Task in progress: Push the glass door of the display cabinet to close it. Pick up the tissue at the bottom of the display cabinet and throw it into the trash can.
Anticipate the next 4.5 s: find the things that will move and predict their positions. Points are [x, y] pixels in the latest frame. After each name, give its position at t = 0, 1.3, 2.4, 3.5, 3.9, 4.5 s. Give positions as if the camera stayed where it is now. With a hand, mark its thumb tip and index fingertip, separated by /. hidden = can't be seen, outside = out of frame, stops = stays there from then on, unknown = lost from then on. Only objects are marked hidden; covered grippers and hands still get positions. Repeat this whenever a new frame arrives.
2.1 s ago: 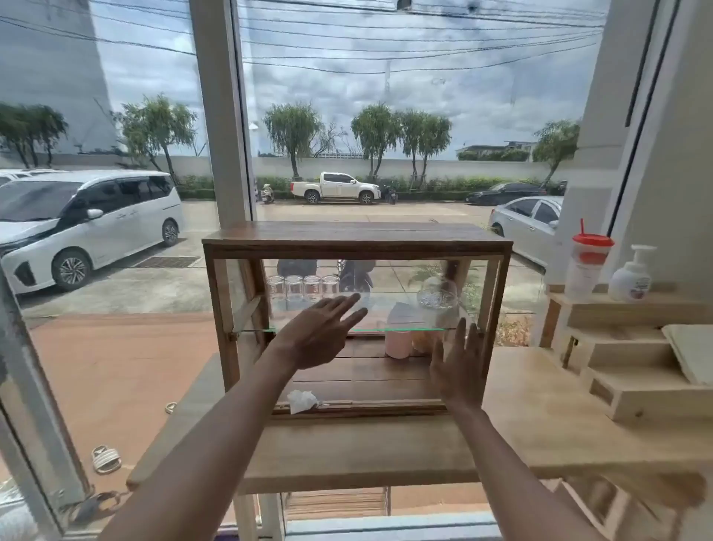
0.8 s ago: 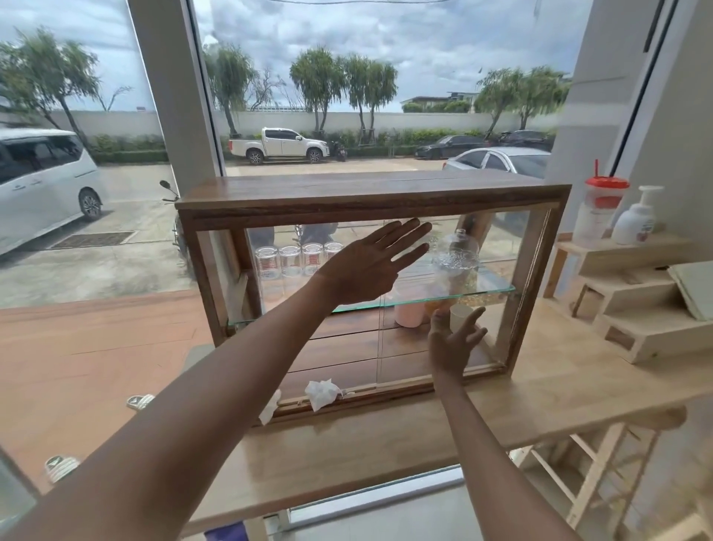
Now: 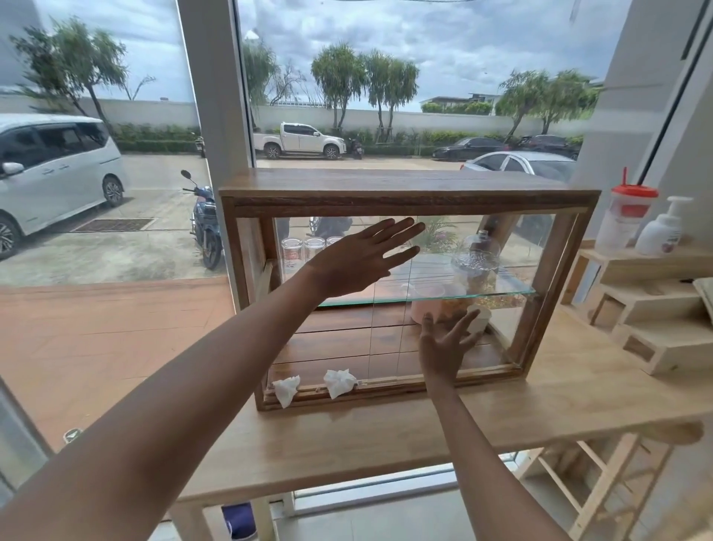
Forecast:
sliding glass cabinet door: [442, 298] [417, 298] stops
left hand: [389, 265]/[414, 240] [356, 269]/[381, 244] [277, 358]/[283, 344] [292, 398]/[277, 366] [288, 396]/[280, 376] [282, 398]/[279, 400]
right hand: [428, 313]/[475, 308] [399, 320]/[448, 311] [389, 358]/[401, 345] [326, 391]/[329, 391] stops

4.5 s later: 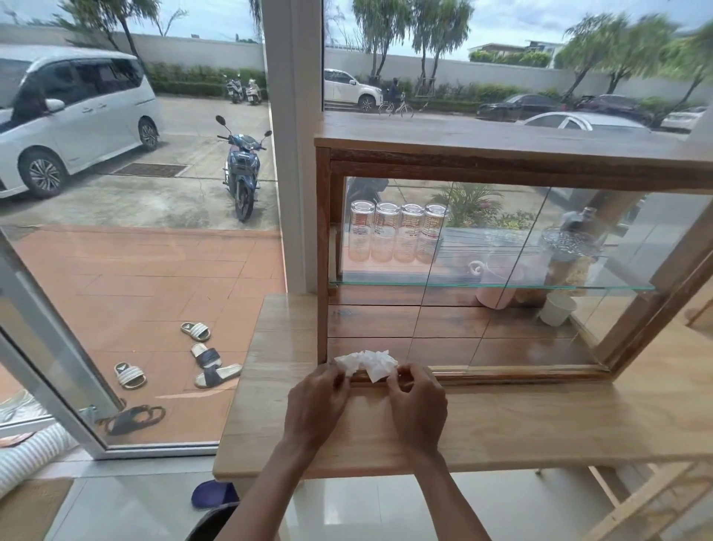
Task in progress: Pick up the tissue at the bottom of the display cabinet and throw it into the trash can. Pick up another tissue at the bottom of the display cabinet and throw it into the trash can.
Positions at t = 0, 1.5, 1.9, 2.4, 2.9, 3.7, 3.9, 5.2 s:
crumpled white tissue: [350, 363] outside outside outside stops
left hand: [347, 379]/[344, 381] outside outside outside outside outside outside [387, 384]/[381, 347]
right hand: [391, 376]/[394, 374] outside outside [223, 540]/outside outside outside outside [401, 400]/[406, 376]

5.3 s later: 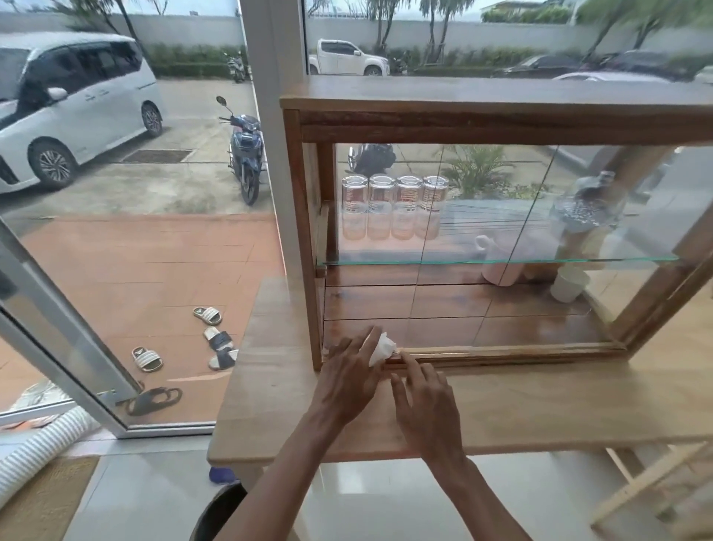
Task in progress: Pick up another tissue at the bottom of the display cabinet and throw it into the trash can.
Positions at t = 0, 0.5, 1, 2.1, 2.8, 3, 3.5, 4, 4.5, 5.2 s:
crumpled white tissue: [382, 348] [366, 349] [363, 350] [365, 351] [343, 352] [320, 362] [210, 445] outside outside outside
left hand: [381, 359]/[378, 327] [361, 354]/[362, 344] [357, 357]/[358, 344] [357, 358]/[355, 336] [340, 361]/[341, 345] [318, 377]/[318, 358] [197, 486]/[191, 468] outside outside [190, 537]/[191, 531]
right hand: [395, 374]/[401, 354] [398, 362]/[394, 344] [394, 352]/[395, 355] [392, 349]/[394, 354] [389, 355]/[390, 356] [375, 368]/[375, 369] [267, 451]/[267, 449] [179, 536]/outside [215, 527]/[213, 529] [234, 506]/[230, 506]

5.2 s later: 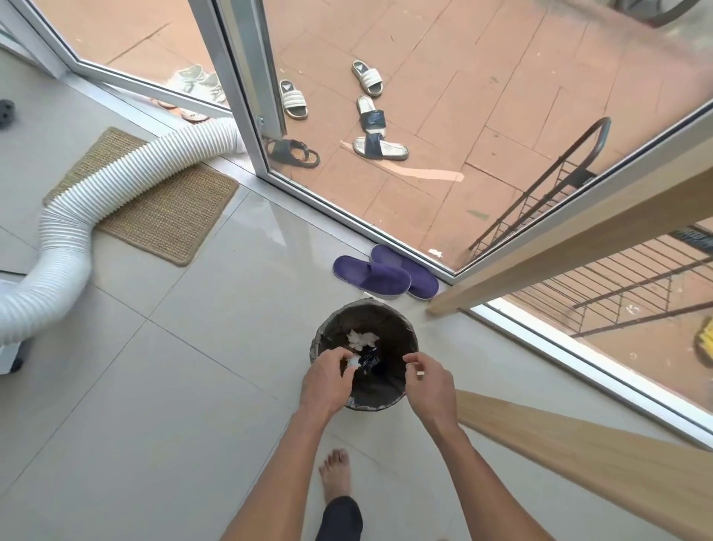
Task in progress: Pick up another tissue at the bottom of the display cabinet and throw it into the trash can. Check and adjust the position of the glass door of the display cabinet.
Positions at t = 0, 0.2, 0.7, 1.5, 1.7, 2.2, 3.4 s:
left hand: [352, 362]/[351, 353] [351, 378]/[347, 364] outside unknown
right hand: [413, 365]/[404, 358] [425, 378]/[423, 363] outside unknown

